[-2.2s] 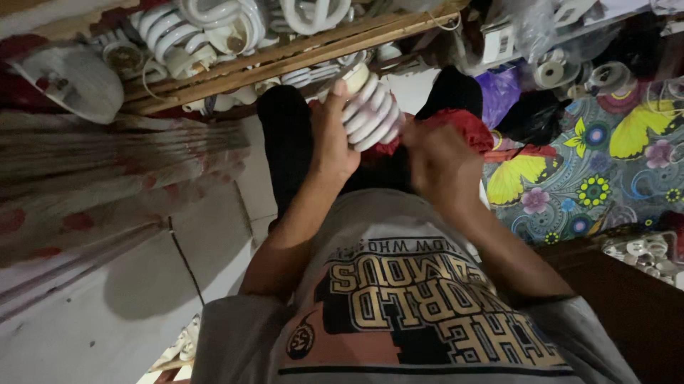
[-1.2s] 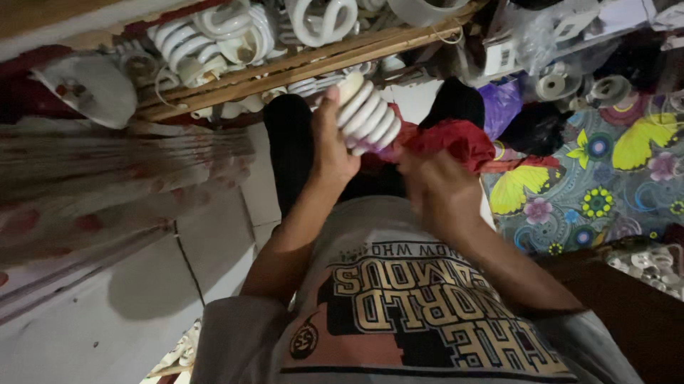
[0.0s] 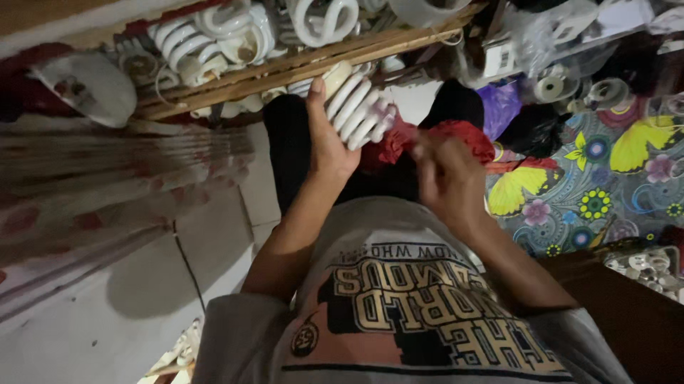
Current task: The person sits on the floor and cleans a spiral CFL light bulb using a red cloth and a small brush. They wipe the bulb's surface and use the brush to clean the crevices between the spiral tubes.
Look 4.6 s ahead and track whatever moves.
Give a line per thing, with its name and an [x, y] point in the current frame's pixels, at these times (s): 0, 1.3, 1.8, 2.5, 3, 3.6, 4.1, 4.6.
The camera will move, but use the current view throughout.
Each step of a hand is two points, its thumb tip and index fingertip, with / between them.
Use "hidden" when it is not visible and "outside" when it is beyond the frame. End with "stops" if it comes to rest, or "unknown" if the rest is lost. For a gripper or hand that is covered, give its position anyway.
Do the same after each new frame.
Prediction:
white spiral CFL bulb: [355, 108] [370, 115] [367, 116] [363, 116] [361, 108] stops
small purple toothbrush: [402, 127] [388, 130] [400, 112] [403, 122] [381, 152] [399, 148] [415, 119] [399, 136]
left hand: [311, 74]/[343, 70] [344, 77]/[348, 96] [349, 82]/[354, 110] [337, 83]/[352, 91] [335, 74]/[352, 87] [330, 68]/[358, 86] [325, 77]/[349, 76] [341, 73]/[354, 91]
right hand: [412, 149]/[409, 138] [409, 138]/[413, 142] [413, 139]/[414, 147] [411, 145]/[410, 139] [419, 161]/[414, 165] [424, 159]/[423, 163] [427, 142]/[425, 130] [418, 152]/[418, 148]

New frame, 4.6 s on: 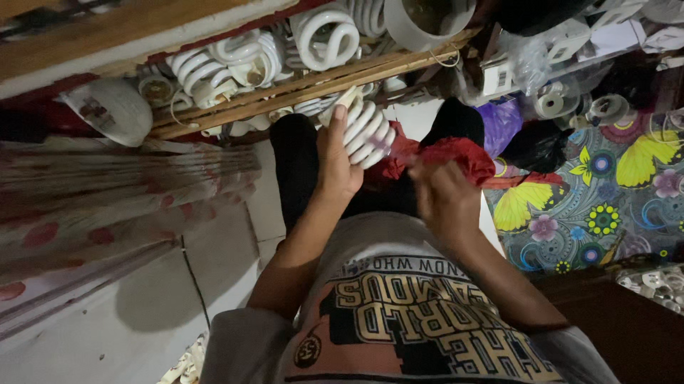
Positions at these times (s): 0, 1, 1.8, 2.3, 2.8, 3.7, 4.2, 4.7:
white spiral CFL bulb: [361, 130] [372, 140] [369, 142] [367, 140] [367, 135] [355, 122] [359, 122] [369, 132]
small purple toothbrush: [397, 155] [405, 127] [401, 135] [402, 136] [383, 165] [409, 146] [415, 137] [401, 136]
left hand: [340, 98]/[353, 113] [355, 107]/[363, 119] [355, 112]/[364, 124] [352, 106]/[362, 120] [347, 104]/[356, 120] [327, 87]/[347, 89] [333, 91]/[353, 99] [348, 100]/[361, 109]
right hand: [416, 170]/[415, 166] [412, 145]/[415, 149] [409, 154]/[414, 161] [408, 156]/[410, 153] [406, 169]/[412, 175] [413, 167]/[418, 169] [419, 155]/[423, 153] [412, 143]/[418, 150]

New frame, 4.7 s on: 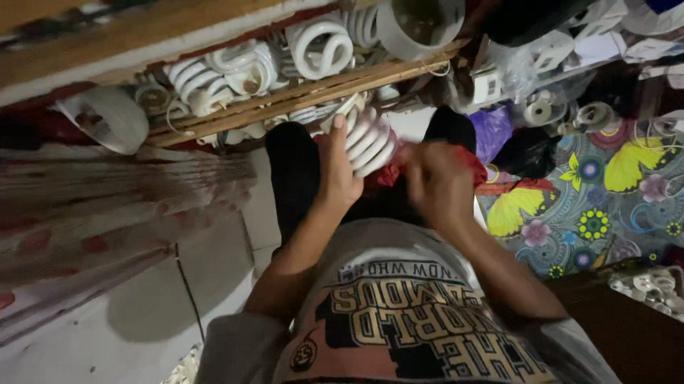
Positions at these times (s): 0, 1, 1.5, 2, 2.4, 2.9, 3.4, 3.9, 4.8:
small purple toothbrush: [394, 142] [392, 128] [387, 154] [392, 153] [387, 151] [401, 138] [398, 156] [388, 157] [403, 145]
left hand: [342, 106]/[355, 115] [345, 108]/[360, 123] [350, 110]/[358, 118] [348, 118]/[351, 122] [351, 118]/[355, 122] [349, 112]/[357, 120] [350, 116]/[356, 120] [344, 110]/[351, 111] [338, 106]/[352, 117]
right hand: [405, 149]/[411, 155] [406, 159]/[407, 165] [406, 161]/[411, 168] [404, 167]/[404, 167] [405, 162]/[408, 161] [409, 165]/[415, 169] [412, 166]/[424, 171] [406, 170]/[417, 173] [414, 173]/[423, 175]

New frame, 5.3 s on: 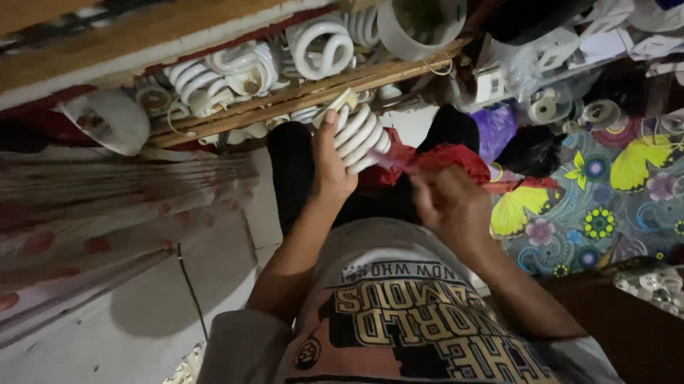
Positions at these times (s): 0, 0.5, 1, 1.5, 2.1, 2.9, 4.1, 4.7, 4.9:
white spiral CFL bulb: [355, 132] [350, 129] [354, 128] [363, 129] [367, 138] [365, 135] stops
small purple toothbrush: [398, 164] [396, 161] [409, 142] [391, 159] [386, 140] [381, 135] [389, 130] [382, 154] [389, 143]
left hand: [334, 102]/[348, 110] [326, 96]/[343, 100] [321, 101]/[341, 103] [344, 100]/[354, 108] [347, 108]/[362, 113] [339, 112]/[358, 113] [348, 107]/[353, 110] [339, 107]/[347, 109] [341, 108]/[349, 109]
right hand: [418, 174]/[428, 180] [408, 174]/[415, 177] [416, 159]/[419, 152] [413, 163]/[419, 164] [409, 147]/[414, 153] [397, 144]/[403, 147] [405, 154]/[412, 163] [395, 166]/[394, 168] [395, 161]/[405, 165]

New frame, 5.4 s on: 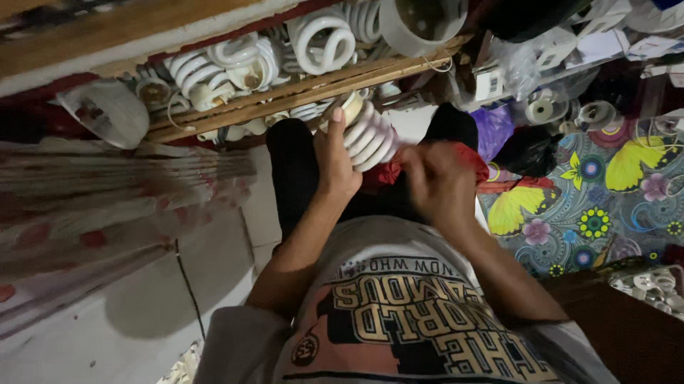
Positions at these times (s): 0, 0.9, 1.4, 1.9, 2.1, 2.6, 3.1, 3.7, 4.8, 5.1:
small purple toothbrush: [395, 145] [385, 156] [403, 140] [401, 156] [405, 144] [397, 154] [409, 139] [402, 130] [377, 151] [396, 130]
left hand: [339, 105]/[345, 105] [338, 105]/[339, 102] [330, 103]/[339, 102] [328, 98]/[346, 102] [319, 102]/[342, 102] [315, 100]/[343, 97] [316, 101]/[344, 95] [339, 108]/[349, 107] [344, 110]/[355, 119] [351, 107]/[364, 116]
right hand: [404, 154]/[407, 152] [407, 171]/[415, 176] [411, 163]/[412, 163] [414, 163]/[416, 163] [411, 160]/[413, 159] [409, 169]/[411, 164] [417, 153]/[417, 147] [409, 158]/[417, 165] [398, 162]/[402, 163] [409, 159]/[414, 168]

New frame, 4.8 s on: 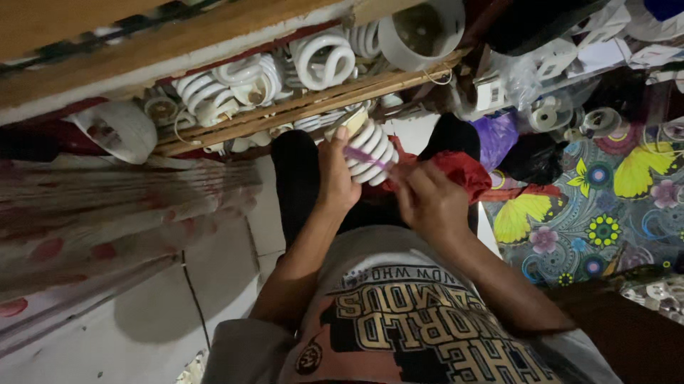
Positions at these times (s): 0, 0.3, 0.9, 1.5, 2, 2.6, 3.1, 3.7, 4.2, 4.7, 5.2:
white spiral CFL bulb: [367, 146] [365, 146] [371, 147] [372, 151] [374, 150] [364, 153] [358, 145] [355, 134] stops
small purple toothbrush: [378, 163] [397, 142] [400, 132] [392, 148] [406, 135] [392, 148] [379, 170] [385, 172] [398, 159] [406, 155] [408, 166]
left hand: [345, 123]/[357, 132] [353, 121]/[365, 129] [352, 119]/[360, 121] [367, 124]/[365, 143] [348, 126]/[360, 126] [346, 118]/[355, 137] [332, 115]/[341, 135] [329, 103]/[344, 125] [325, 94]/[355, 99] [310, 99]/[342, 98] [324, 98]/[340, 115]
right hand: [399, 174]/[403, 175] [411, 171]/[416, 179] [411, 158]/[411, 160] [406, 161]/[404, 158] [418, 146]/[415, 144] [400, 164]/[409, 170] [397, 180]/[398, 176] [414, 177]/[420, 185] [408, 183]/[413, 181] [413, 178]/[420, 182] [408, 174]/[423, 185]

